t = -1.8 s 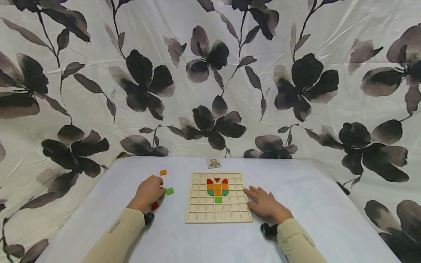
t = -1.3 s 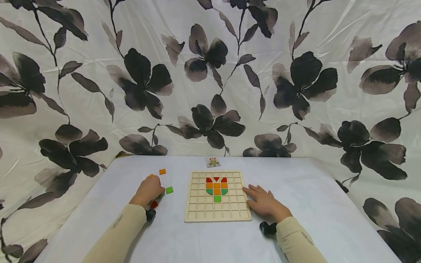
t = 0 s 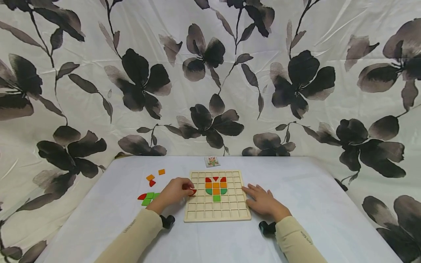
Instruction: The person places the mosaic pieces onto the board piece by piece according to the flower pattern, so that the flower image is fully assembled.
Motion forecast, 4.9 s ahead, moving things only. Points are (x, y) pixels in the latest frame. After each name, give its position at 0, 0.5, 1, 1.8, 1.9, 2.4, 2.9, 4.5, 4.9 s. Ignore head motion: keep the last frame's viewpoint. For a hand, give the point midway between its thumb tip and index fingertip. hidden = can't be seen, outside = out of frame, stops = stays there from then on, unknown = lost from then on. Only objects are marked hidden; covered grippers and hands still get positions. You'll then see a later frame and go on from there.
red quarter-circle mosaic piece: (193, 192) (207, 193) (209, 198) stops
red quarter-circle mosaic piece: (153, 183) (153, 183) (153, 183) (153, 183) (153, 183) hidden hidden (189, 184) (204, 188)
left hand: (188, 190) (201, 192) (204, 196) (184, 186) (178, 185) (149, 182) (146, 181) (184, 181) (198, 183)

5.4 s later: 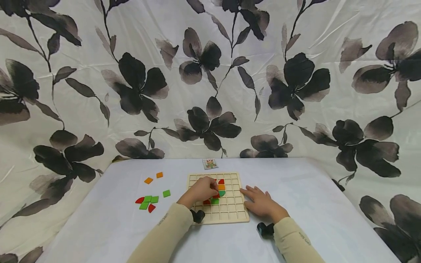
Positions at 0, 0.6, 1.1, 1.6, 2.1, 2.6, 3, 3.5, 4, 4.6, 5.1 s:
green square mosaic piece: (166, 194) (166, 194) (166, 194) (166, 194) (166, 194) (167, 193) (167, 192) (173, 194) (192, 198) (199, 202) (198, 202)
left hand: (212, 192) (218, 196) (218, 199) (212, 197) (190, 190) (166, 189) (160, 194) (169, 194) (188, 199) (195, 201) (191, 199)

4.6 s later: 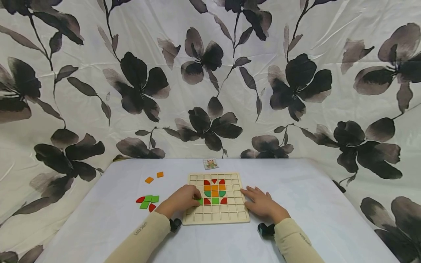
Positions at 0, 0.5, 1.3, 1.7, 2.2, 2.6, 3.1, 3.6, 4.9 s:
green square mosaic piece: (155, 199) (155, 199) (156, 198) (156, 197) (159, 198) (179, 197) (209, 199) (228, 199) (231, 200)
left hand: (195, 201) (191, 199) (162, 197) (153, 198) (155, 199) (176, 197) (205, 199) (224, 199) (209, 196)

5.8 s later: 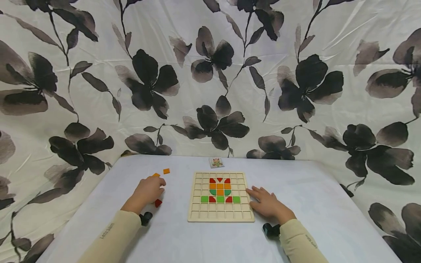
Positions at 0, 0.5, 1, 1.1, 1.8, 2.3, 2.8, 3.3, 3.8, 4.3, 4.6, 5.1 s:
green square mosaic piece: (155, 193) (156, 193) (158, 191) (158, 191) (175, 188) (196, 193) (212, 199) (220, 204) stops
left hand: (159, 188) (149, 195) (151, 193) (152, 193) (171, 188) (192, 194) (208, 200) (215, 203) (217, 207) (212, 201) (201, 192) (182, 175)

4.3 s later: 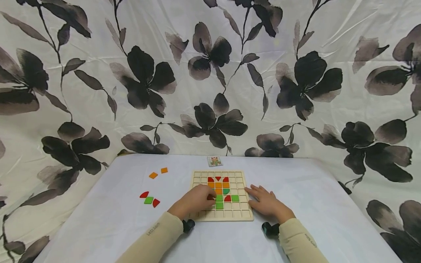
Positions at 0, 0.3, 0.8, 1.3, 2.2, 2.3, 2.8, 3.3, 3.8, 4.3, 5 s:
orange square mosaic piece: (164, 170) (164, 170) hidden hidden hidden hidden (179, 183) (197, 196) (210, 204) stops
left hand: (210, 200) (200, 191) (180, 174) (160, 168) (160, 174) (161, 175) (176, 184) (193, 198) (205, 204) (208, 205) (184, 189)

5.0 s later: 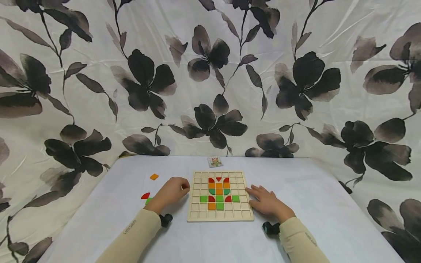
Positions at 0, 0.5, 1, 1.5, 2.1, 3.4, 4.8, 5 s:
orange square mosaic piece: (154, 177) hidden hidden hidden hidden (194, 183) (230, 201) (230, 203)
left hand: (184, 189) (168, 180) (157, 176) (151, 176) (149, 177) (188, 183) (223, 202) (223, 202)

